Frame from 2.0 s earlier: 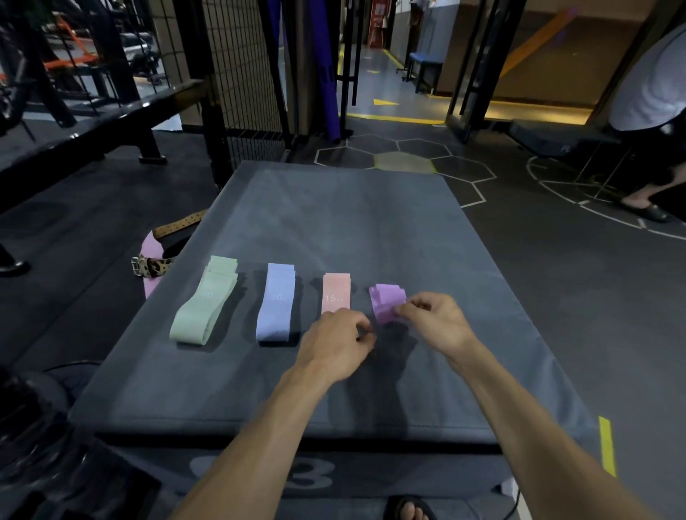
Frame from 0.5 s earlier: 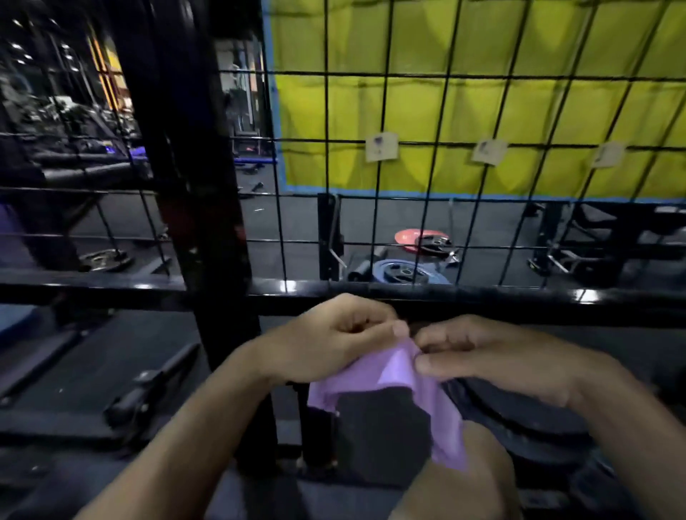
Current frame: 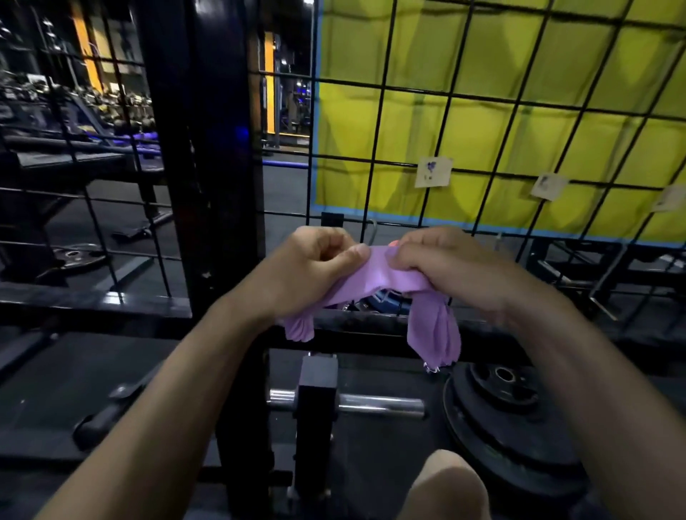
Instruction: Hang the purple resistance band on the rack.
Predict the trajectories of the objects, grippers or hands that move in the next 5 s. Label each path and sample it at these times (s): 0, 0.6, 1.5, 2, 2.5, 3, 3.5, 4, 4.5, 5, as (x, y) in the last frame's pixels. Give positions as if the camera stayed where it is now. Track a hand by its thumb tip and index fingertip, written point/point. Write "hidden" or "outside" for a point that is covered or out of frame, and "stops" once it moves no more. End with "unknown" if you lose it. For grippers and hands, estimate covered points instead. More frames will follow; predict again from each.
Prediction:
purple resistance band: (381, 279) (379, 282) (384, 307) (382, 319) (385, 321) (377, 333) (350, 342) (364, 345) (366, 343) (358, 339)
left hand: (368, 249)/(353, 274) (356, 254)/(347, 274) (356, 258)/(350, 261) (348, 270)/(346, 279) (370, 269)/(350, 300) (357, 280)/(350, 312) (338, 349)/(355, 361) (348, 376)/(355, 382) (347, 385)/(355, 395) (339, 382)/(347, 399)
right hand: (387, 255)/(403, 275) (381, 265)/(386, 282) (377, 279)/(370, 285) (367, 295)/(358, 304) (367, 288)/(361, 298) (366, 293)/(365, 307) (353, 342)/(345, 324) (365, 369)/(352, 337) (374, 375)/(369, 365) (363, 383)/(344, 381)

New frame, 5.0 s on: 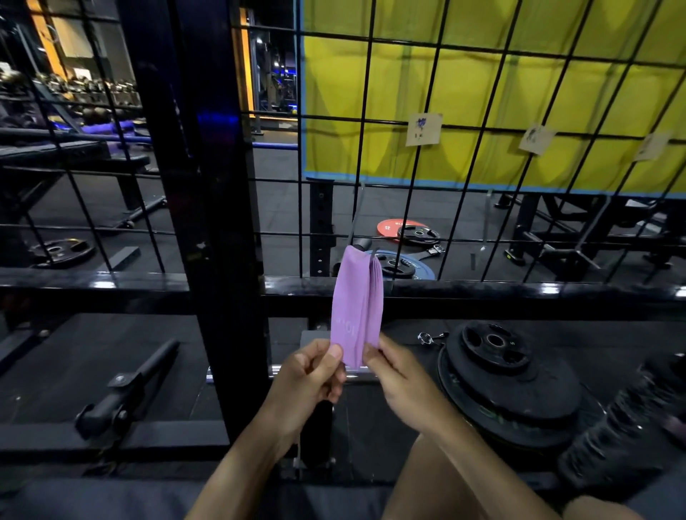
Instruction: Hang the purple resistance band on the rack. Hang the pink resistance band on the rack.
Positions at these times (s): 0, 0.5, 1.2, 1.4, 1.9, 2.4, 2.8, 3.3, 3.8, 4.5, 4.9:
purple resistance band: (357, 305) (357, 301) (353, 306) (353, 308) (351, 313) (349, 313) (354, 302) (328, 302) stops
left hand: (341, 346)/(349, 362) (315, 314)/(319, 325) (361, 252)/(373, 247) (359, 251)/(369, 250) (358, 250)/(366, 246) (347, 276)/(358, 256) (353, 293)/(362, 270) outside outside outside outside
right hand: (364, 346)/(345, 346) (403, 302)/(400, 306) (362, 267)/(367, 267) (362, 267)/(366, 267) (359, 254)/(367, 268) (361, 268)/(368, 261) (393, 289)/(400, 278) outside outside outside outside

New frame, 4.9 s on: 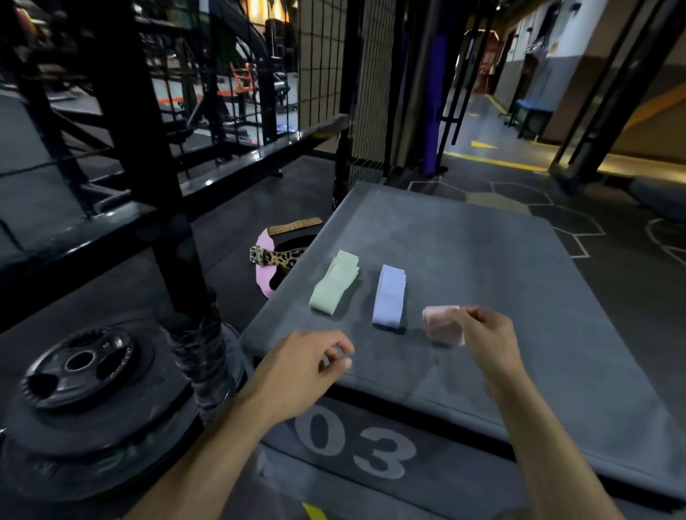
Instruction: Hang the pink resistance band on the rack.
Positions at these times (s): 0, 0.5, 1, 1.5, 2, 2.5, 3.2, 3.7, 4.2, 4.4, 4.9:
pink resistance band: (443, 325) (232, 519) hidden hidden hidden hidden hidden hidden hidden hidden hidden
left hand: (349, 360)/(351, 355) outside/(208, 448) unknown
right hand: (444, 317)/(439, 324) (229, 447)/(243, 431) unknown

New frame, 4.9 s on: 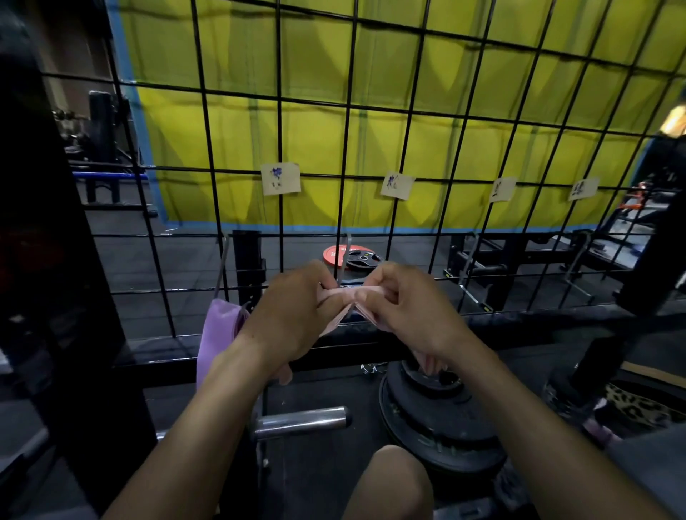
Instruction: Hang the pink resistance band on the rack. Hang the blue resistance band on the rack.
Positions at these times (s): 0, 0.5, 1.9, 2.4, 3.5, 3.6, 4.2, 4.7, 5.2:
pink resistance band: (354, 303) (351, 326) (360, 368) (354, 356) (363, 371) (367, 366) (385, 351) stops
left hand: (351, 290)/(333, 288) (353, 283)/(351, 321) (345, 330)/(367, 344) (343, 381)/(349, 394) (359, 263)/(368, 226) (356, 263)/(370, 226) (567, 388)/(603, 400) outside outside
right hand: (361, 292)/(368, 296) (365, 285)/(353, 289) (371, 311)/(360, 329) (367, 324)/(359, 332) (373, 345)/(378, 344) (377, 344)/(382, 336) (589, 405)/(596, 388) outside outside

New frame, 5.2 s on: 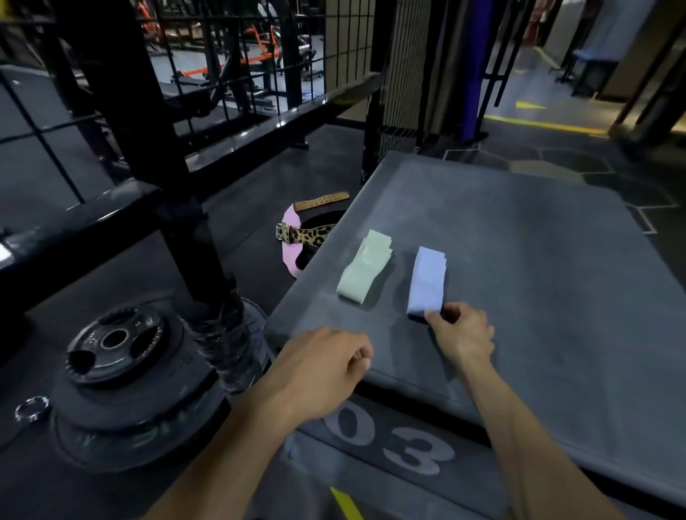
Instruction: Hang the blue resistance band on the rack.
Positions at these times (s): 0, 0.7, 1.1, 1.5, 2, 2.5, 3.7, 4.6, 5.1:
blue resistance band: (428, 282) (428, 282) (425, 278) (426, 276) (414, 280) (375, 334) outside hidden hidden
left hand: (366, 353)/(367, 355) (360, 356)/(359, 358) (362, 357)/(359, 362) (357, 355)/(355, 359) (367, 323)/(369, 324) (346, 319)/(347, 331) unknown
right hand: (428, 309)/(437, 313) (429, 299)/(435, 300) (432, 290)/(435, 298) (439, 290)/(434, 303) (433, 260)/(442, 295) (379, 274)/(383, 311) unknown

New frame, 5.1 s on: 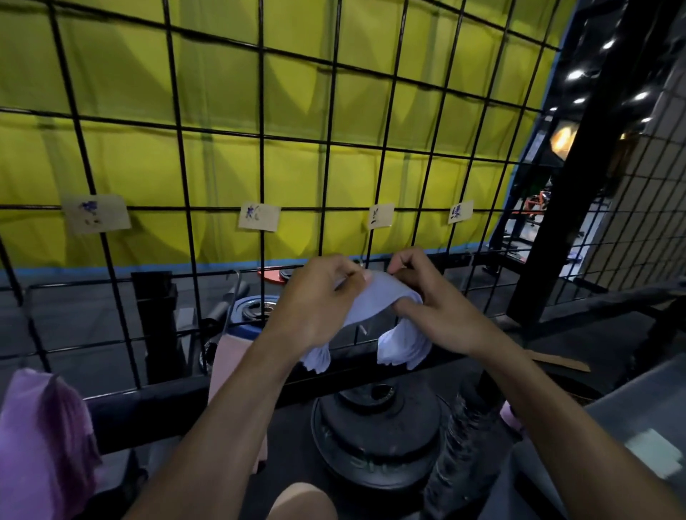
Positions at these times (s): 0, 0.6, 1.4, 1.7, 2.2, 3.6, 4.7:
blue resistance band: (373, 302) (379, 314) (370, 335) (384, 346) (382, 327) (379, 368) (376, 371)
left hand: (369, 273)/(369, 284) (368, 293)/(359, 291) (356, 301)/(357, 317) (393, 342)/(383, 300) (373, 333)/(373, 306) (365, 320)/(359, 329) (363, 331)/(383, 338)
right hand: (387, 294)/(390, 276) (383, 312)/(384, 310) (391, 310)/(380, 313) (382, 313)/(382, 319) (382, 322)/(385, 322) (385, 336)/(374, 325) (389, 323)/(378, 308)

